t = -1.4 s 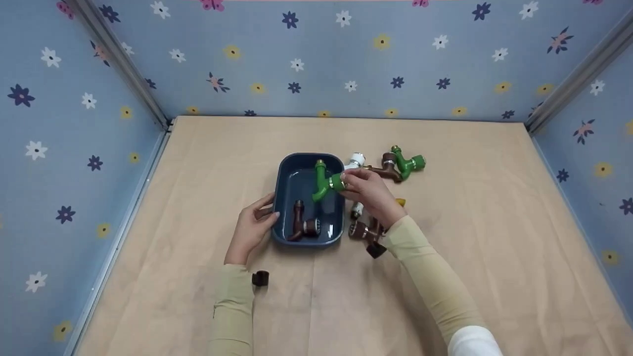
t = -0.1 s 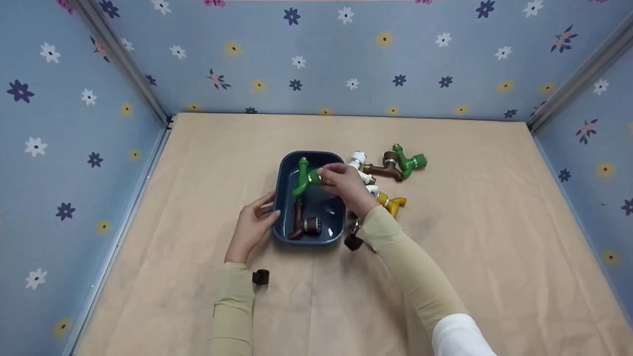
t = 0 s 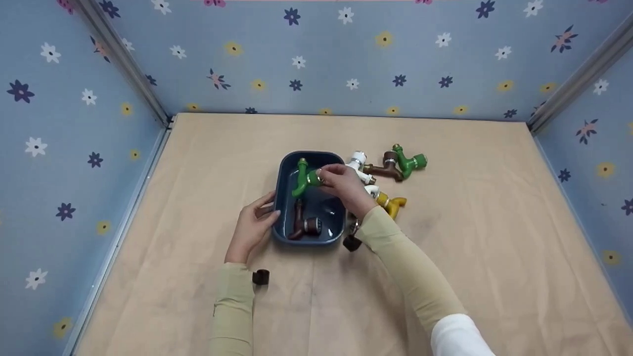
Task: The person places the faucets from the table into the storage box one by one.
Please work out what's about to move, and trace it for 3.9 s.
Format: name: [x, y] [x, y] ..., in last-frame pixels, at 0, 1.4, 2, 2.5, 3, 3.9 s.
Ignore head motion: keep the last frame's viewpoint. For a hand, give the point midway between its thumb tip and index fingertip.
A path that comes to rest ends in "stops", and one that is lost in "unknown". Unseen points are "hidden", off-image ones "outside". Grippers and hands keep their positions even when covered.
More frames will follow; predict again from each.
green faucet: [306, 179] [295, 192] stops
right hand: [312, 167] [299, 178] [299, 178] [309, 173] [313, 168] [317, 167]

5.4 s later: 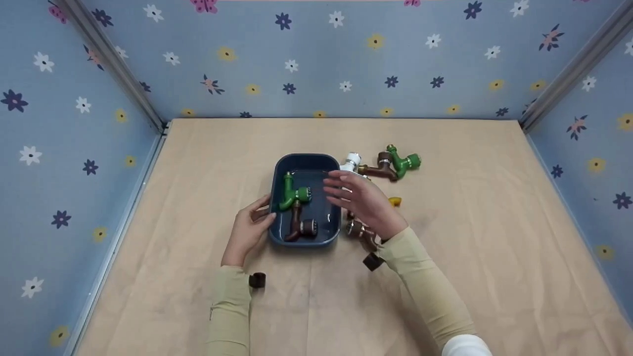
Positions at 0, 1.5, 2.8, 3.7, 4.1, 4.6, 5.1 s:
right hand: [328, 172] [368, 175] [406, 184] [404, 187] stops

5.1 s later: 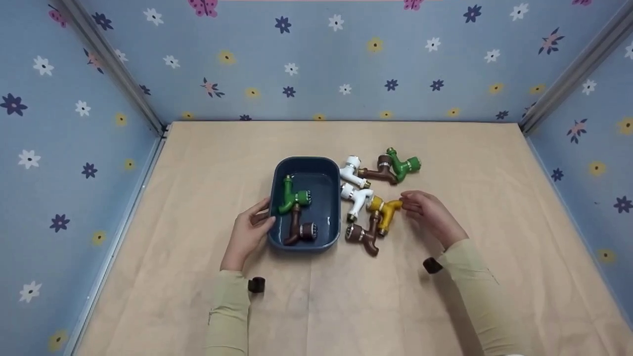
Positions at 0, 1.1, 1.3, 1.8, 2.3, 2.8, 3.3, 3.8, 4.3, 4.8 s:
yellow faucet: [387, 209] [387, 209] [386, 208] [386, 208] [389, 210] [389, 210] [390, 212] [393, 216] [397, 221] [398, 223]
right hand: [399, 191] [395, 189] [393, 191] [392, 192] [393, 196] [395, 199] [396, 200] [399, 204] [401, 210] [402, 213]

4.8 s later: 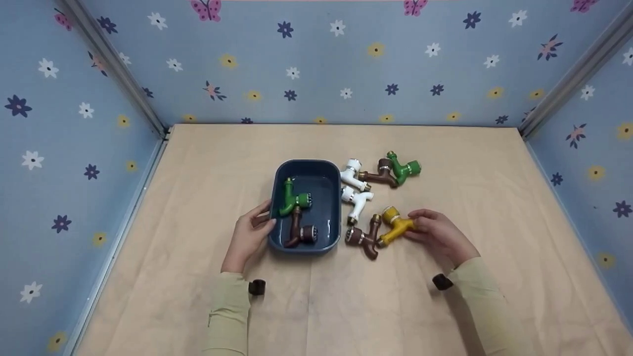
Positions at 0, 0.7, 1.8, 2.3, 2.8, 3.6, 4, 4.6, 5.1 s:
yellow faucet: [399, 225] [399, 228] [401, 229] [409, 223] [408, 213] [396, 207] [389, 204] [374, 201] [365, 201]
right hand: [402, 216] [404, 218] [407, 219] [415, 215] [414, 204] [402, 199] [395, 195] [380, 192] [370, 191]

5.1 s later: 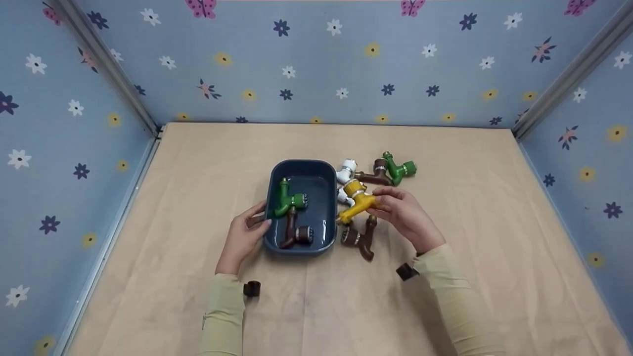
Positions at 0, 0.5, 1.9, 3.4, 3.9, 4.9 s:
yellow faucet: [361, 202] [351, 203] [329, 208] [306, 218] [302, 219] [295, 222]
right hand: [367, 192] [357, 192] [334, 196] [311, 206] [308, 207] [300, 209]

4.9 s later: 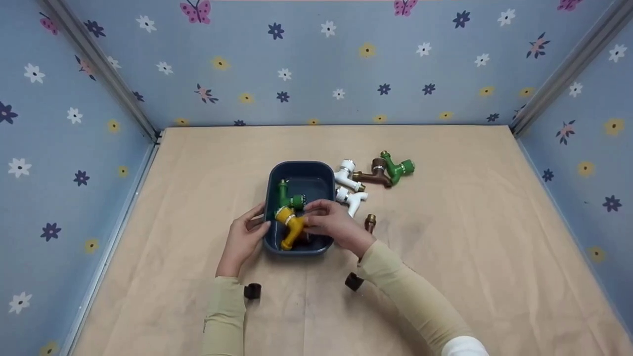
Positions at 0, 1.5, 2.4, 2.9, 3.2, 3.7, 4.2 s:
right hand: [298, 210] [296, 210] [293, 208] [298, 201] [302, 200] [307, 199] [316, 195]

